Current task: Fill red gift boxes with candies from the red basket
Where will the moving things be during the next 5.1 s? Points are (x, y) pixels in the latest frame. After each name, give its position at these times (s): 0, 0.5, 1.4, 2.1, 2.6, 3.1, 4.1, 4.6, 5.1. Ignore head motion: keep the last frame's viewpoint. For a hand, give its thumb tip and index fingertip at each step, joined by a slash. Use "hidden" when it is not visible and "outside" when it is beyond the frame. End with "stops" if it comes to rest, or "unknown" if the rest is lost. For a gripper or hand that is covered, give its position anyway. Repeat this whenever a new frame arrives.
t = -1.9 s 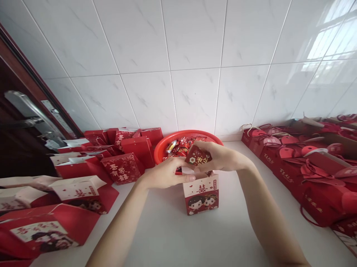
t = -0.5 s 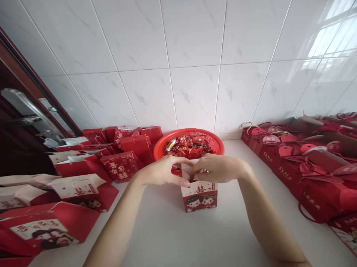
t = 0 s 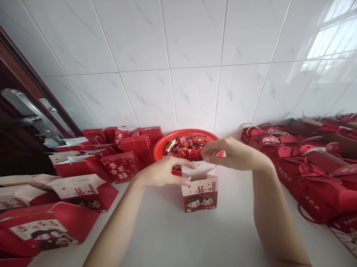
red and cream gift box with cartoon couple: (200, 192) (200, 189) (200, 188) (192, 174) (196, 176) (240, 201) (318, 226) (343, 234) (343, 234)
red floral gift box with Chinese characters: (121, 168) (121, 168) (121, 168) (121, 168) (121, 168) (121, 168) (121, 168) (121, 168) (130, 178)
left hand: (192, 184)/(196, 168) (193, 170)/(198, 166) (190, 170)/(200, 162) (177, 152)/(184, 154) (186, 150)/(189, 151) (195, 168)/(186, 178) (212, 253)/(210, 258) (132, 158)/(138, 150) (131, 156)/(131, 161)
right hand: (205, 159)/(203, 162) (209, 175)/(206, 166) (207, 166)/(209, 172) (194, 147)/(196, 151) (205, 152)/(204, 152) (269, 185)/(279, 197) unknown

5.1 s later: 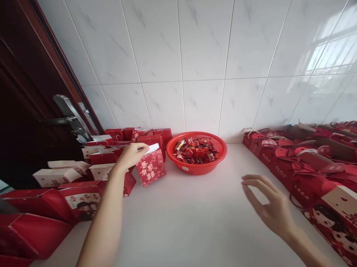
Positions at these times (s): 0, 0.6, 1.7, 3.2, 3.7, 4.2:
red floral gift box with Chinese characters: (151, 166) (191, 186) (197, 193) (197, 189) stops
left hand: (152, 149)/(151, 153) (194, 163)/(196, 167) (202, 173)/(206, 175) unknown
right hand: (246, 186)/(244, 186) (194, 165)/(201, 171) (204, 153)/(200, 153) (201, 152)/(199, 152) (201, 151)/(199, 152) (201, 148)/(199, 149)

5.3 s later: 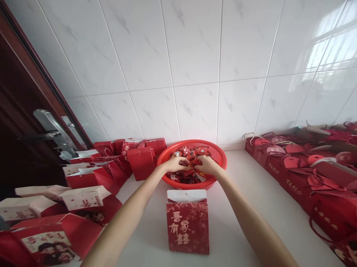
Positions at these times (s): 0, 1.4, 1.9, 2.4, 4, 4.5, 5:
left hand: (191, 170)/(189, 166) (185, 160)/(186, 156) (186, 162)/(188, 157) (186, 153)/(187, 150) (185, 158)/(182, 160) (193, 143)/(192, 149) (197, 146)/(198, 150)

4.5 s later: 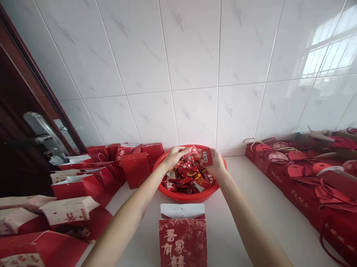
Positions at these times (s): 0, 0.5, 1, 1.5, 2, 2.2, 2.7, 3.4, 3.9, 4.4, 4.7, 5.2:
left hand: (191, 149)/(191, 156) (195, 153)/(197, 156) (185, 153)/(190, 160) (180, 168)/(180, 168) (184, 161)/(182, 161) (179, 168)/(180, 166) (184, 153)/(183, 151) (184, 153)/(184, 150) (181, 154)/(184, 152) (172, 159)/(177, 157) (183, 167)/(188, 162) (186, 168)/(187, 165)
right hand: (207, 149)/(201, 151) (195, 151)/(196, 153) (199, 149)/(201, 152) (200, 148)/(204, 154) (200, 149)/(204, 155) (199, 149)/(205, 156) (198, 149)/(202, 154) (198, 149)/(200, 154) (197, 150)/(201, 156) (198, 151)/(200, 155) (200, 149)/(202, 154) (200, 149)/(203, 155)

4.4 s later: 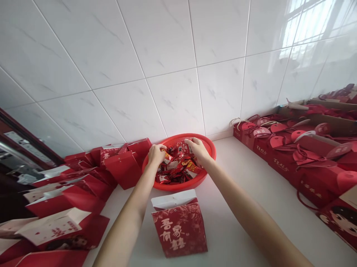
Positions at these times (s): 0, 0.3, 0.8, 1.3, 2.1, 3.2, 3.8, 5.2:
bunch of red candy packets with white labels: (188, 148) (190, 147) (189, 147) (191, 146) (194, 143) stops
left hand: (162, 153)/(167, 149) (175, 158)/(179, 153) (177, 159)/(178, 155) (173, 146)/(175, 143) (176, 167)/(181, 162) (182, 163)/(187, 158) (180, 151)/(179, 141) (180, 155)/(182, 151)
right hand: (185, 140)/(188, 144) (187, 138)/(190, 142) (187, 137)/(191, 143) (190, 136)/(190, 139) (190, 141)/(193, 139) stops

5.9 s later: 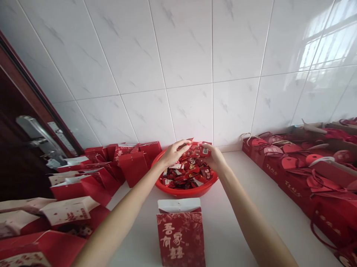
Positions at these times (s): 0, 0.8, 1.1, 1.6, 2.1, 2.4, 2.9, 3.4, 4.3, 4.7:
red floral gift box with Chinese characters: (181, 236) (181, 236) (181, 236) (181, 236) (182, 240) (182, 235) (184, 223) (188, 222) (184, 212) (186, 213)
bunch of red candy packets with white labels: (205, 151) (207, 141) (208, 141) (200, 150) (197, 179) (196, 183) (198, 178) (194, 182) (201, 196) (205, 197)
orange-red wrapped candy: hidden hidden (188, 151) (180, 157) (175, 202) (176, 209) (178, 190) (176, 188) hidden hidden
left hand: (188, 146)/(192, 143) (186, 156)/(188, 155) (190, 152)/(190, 151) (176, 159)/(177, 156) (176, 208)/(181, 198) (172, 201)/(186, 206) (176, 190)/(184, 188) (172, 188)/(180, 185) (166, 197)/(179, 204) (169, 202)/(181, 209)
right hand: (200, 145)/(201, 145) (206, 135)/(207, 137) (205, 135)/(205, 137) (192, 147)/(195, 151) (185, 181)/(187, 183) (183, 183)/(192, 188) (187, 179)/(191, 184) (185, 178)/(186, 177) (189, 194)/(199, 195) (192, 196)/(202, 195)

